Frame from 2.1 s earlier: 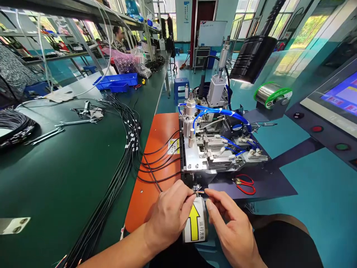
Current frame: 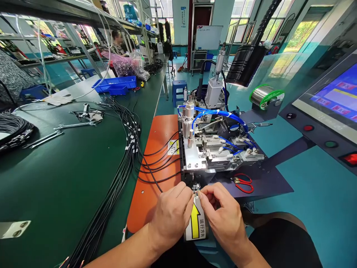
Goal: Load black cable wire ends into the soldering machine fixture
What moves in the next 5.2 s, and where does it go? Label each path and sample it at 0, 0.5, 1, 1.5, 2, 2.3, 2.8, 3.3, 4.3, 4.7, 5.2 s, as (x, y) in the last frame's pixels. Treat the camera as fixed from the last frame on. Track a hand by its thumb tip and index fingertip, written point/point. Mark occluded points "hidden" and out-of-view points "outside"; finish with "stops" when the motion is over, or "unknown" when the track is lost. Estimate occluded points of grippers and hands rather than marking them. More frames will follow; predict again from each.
left hand: (192, 196)/(189, 204) (191, 197)/(190, 201) (192, 197)/(190, 201) (192, 197)/(191, 201) (192, 197)/(190, 201) (193, 198)/(192, 200) (183, 192)/(194, 189) (184, 190)/(192, 187) (185, 190)/(192, 187) stops
right hand: (202, 194)/(201, 198) (209, 187)/(206, 190) (202, 188)/(202, 197) (203, 190)/(204, 198) (201, 190)/(208, 200) (201, 188)/(205, 199) (203, 183)/(203, 192) (203, 182)/(201, 188) stops

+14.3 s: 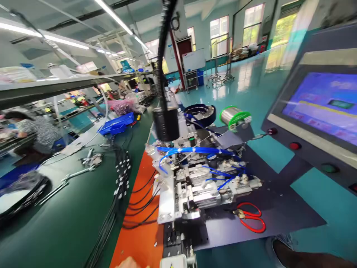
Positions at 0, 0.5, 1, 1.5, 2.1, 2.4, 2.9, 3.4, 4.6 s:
black cable with stripped wire ends: hidden (108, 216) (101, 240) (109, 241) (133, 235) (132, 236) (131, 240) (130, 240) (134, 239)

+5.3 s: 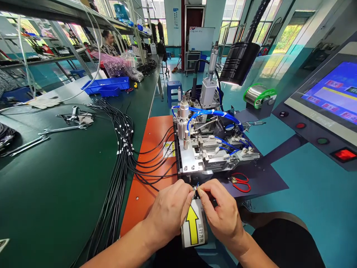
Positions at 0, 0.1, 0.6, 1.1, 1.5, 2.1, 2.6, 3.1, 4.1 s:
left hand: (192, 196)/(192, 198) (193, 196)/(192, 198) (193, 197)/(193, 198) (192, 197)/(192, 198) (192, 196)/(192, 196) (192, 195)/(192, 194) (190, 196)/(196, 188) stops
right hand: (204, 192)/(201, 194) (205, 191)/(200, 192) (203, 189)/(202, 195) (202, 188)/(201, 196) (202, 185)/(201, 193) stops

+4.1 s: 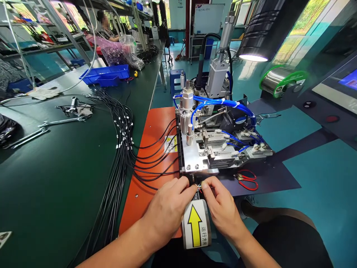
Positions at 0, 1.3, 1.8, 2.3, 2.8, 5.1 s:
black cable with stripped wire ends: (150, 187) (153, 184) (154, 183) (151, 184) (147, 184) (157, 183)
left hand: (191, 197)/(198, 190) (193, 198)/(197, 194) (192, 197)/(195, 195) (190, 197)/(196, 192) (184, 191)/(187, 194) (168, 98)/(166, 103)
right hand: (203, 184)/(202, 192) (205, 189)/(206, 196) (205, 185)/(199, 183) (204, 183)/(203, 189) (207, 180)/(206, 188) unknown

